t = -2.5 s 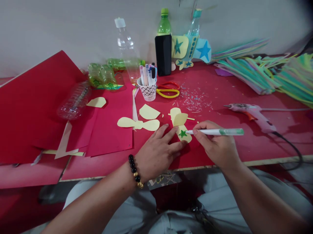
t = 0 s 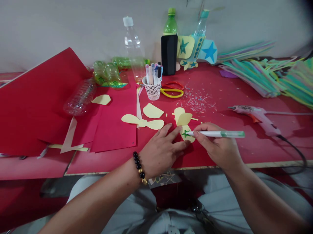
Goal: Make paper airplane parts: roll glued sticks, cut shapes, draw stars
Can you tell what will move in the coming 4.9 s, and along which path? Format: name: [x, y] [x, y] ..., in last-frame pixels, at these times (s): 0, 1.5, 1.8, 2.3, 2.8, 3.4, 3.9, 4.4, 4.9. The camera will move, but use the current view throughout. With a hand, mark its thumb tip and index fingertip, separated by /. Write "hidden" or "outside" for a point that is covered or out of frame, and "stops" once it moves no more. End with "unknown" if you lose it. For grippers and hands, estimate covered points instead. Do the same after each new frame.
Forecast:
white marker with green end: [217, 134] [217, 135] [220, 134] [220, 134] [222, 134] [221, 134] [222, 134] [234, 133] [219, 136]
yellow paper tail piece with fin: [183, 125] [184, 125] [184, 124] [184, 124] [184, 125] [184, 125] [184, 125] [186, 128] [198, 138]
right hand: [196, 132]/[195, 134] [196, 134]/[196, 137] [198, 132]/[198, 134] [199, 132]/[199, 135] [201, 133]/[201, 137] [200, 132]/[200, 136] [201, 133]/[201, 137] [217, 125]/[213, 118] [207, 133]/[202, 125]

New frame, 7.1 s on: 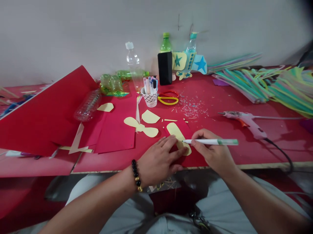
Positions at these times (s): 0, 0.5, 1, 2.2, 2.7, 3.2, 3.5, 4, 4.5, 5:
white marker with green end: [211, 142] [211, 145] [210, 145] [210, 144] [213, 147] [209, 148] [206, 149] [214, 144] [213, 146] [210, 150]
right hand: [193, 139]/[194, 142] [192, 143]/[195, 145] [192, 143]/[194, 145] [191, 142]/[192, 144] [194, 144]/[196, 149] [190, 147]/[191, 149] [188, 148]/[189, 150] [195, 142]/[197, 145] [194, 143]/[196, 147] [192, 148]/[193, 152]

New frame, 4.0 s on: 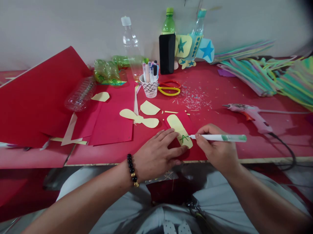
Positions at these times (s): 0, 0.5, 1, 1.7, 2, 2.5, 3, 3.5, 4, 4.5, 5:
white marker with green end: [218, 138] [217, 140] [215, 143] [211, 143] [216, 142] [222, 141] [222, 142] [221, 141] [215, 142] [217, 142] [216, 145]
right hand: [198, 135]/[199, 139] [196, 136]/[198, 140] [194, 141]/[195, 145] [190, 142]/[191, 144] [194, 139]/[196, 143] [198, 138]/[200, 142] [198, 138]/[199, 142] [198, 138]/[198, 140] [194, 139]/[194, 141] [195, 139]/[195, 141] [194, 142]/[194, 145]

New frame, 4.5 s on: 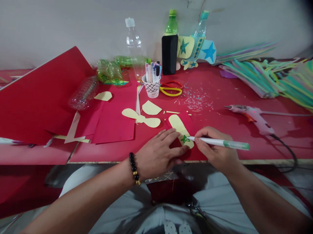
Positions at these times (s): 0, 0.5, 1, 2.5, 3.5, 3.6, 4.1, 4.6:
white marker with green end: [219, 142] [217, 145] [217, 147] [212, 144] [222, 142] [220, 142] [219, 143] [221, 141]
right hand: [196, 139]/[197, 141] [195, 142]/[196, 145] [196, 145]/[196, 149] [192, 141]/[192, 143] [200, 137]/[200, 140] [198, 138]/[199, 141] [197, 140]/[197, 144] [199, 137]/[199, 139]

